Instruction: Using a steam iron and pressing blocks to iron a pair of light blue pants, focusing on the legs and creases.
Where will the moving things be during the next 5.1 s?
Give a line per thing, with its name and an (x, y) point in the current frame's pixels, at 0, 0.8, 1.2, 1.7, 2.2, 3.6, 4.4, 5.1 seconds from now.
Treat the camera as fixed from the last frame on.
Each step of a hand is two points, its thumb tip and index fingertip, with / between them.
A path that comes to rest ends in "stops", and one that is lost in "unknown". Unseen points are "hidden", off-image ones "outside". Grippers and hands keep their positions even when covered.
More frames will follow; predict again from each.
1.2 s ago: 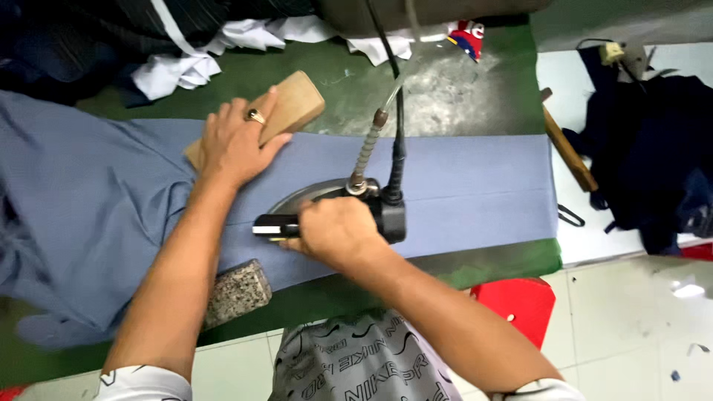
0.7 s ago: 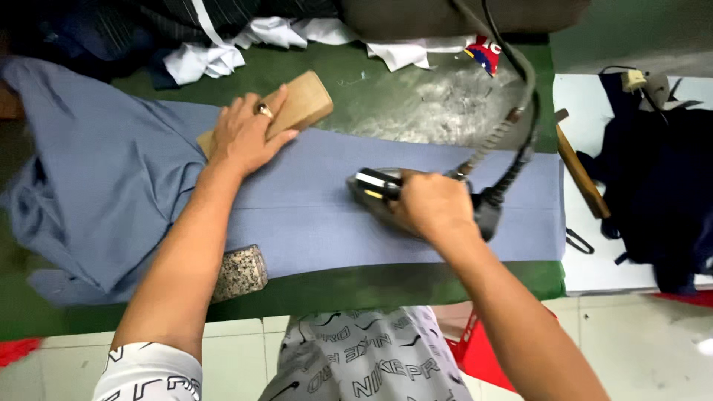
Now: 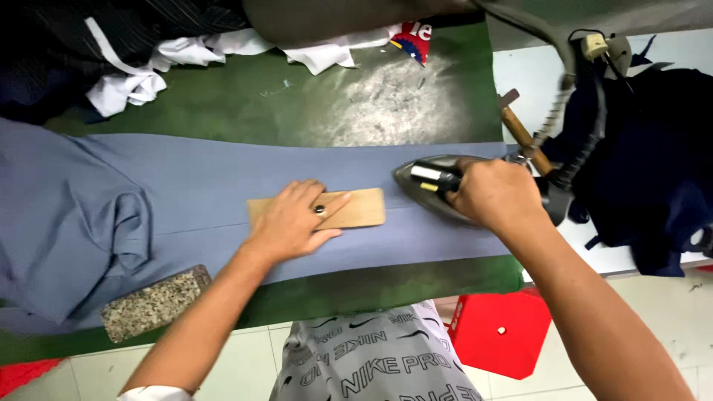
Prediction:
steam iron with black handle: (479, 192) (411, 179) (271, 162) (176, 159) (299, 165) (419, 139) (412, 206) (432, 123)
wooden pressing block: (316, 211) (323, 246) (321, 256) (41, 233) (157, 142) (224, 165) (290, 119) (295, 183)
left hand: (340, 235)/(348, 199) (344, 268)/(346, 240) (350, 279)/(343, 260) (22, 239)/(16, 217) (182, 167)/(178, 121) (248, 189)/(262, 155) (320, 140)/(315, 106) (313, 207)/(332, 175)
right hand: (453, 195)/(461, 178) (382, 193)/(392, 176) (210, 191)/(251, 169) (114, 164)/(140, 156) (250, 173)/(283, 153) (371, 154)/(415, 133) (363, 220)/(406, 215) (398, 152)/(408, 124)

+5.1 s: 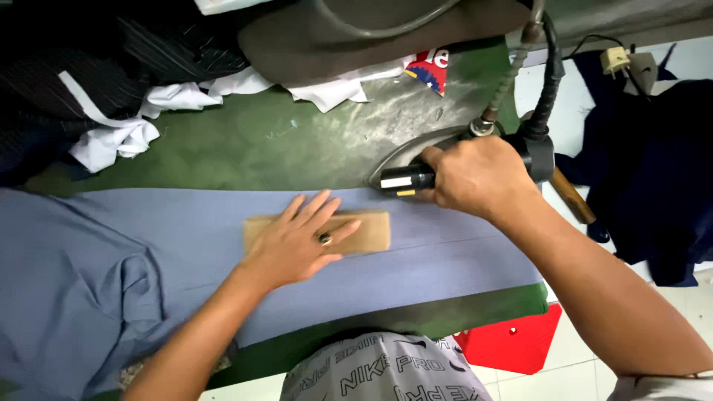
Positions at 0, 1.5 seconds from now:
steam iron with black handle: (462, 165) (486, 185)
wooden pressing block: (317, 234) (180, 166)
left hand: (338, 258)/(358, 224) (212, 177)/(186, 133)
right hand: (428, 197)/(434, 164) (456, 199)/(473, 176)

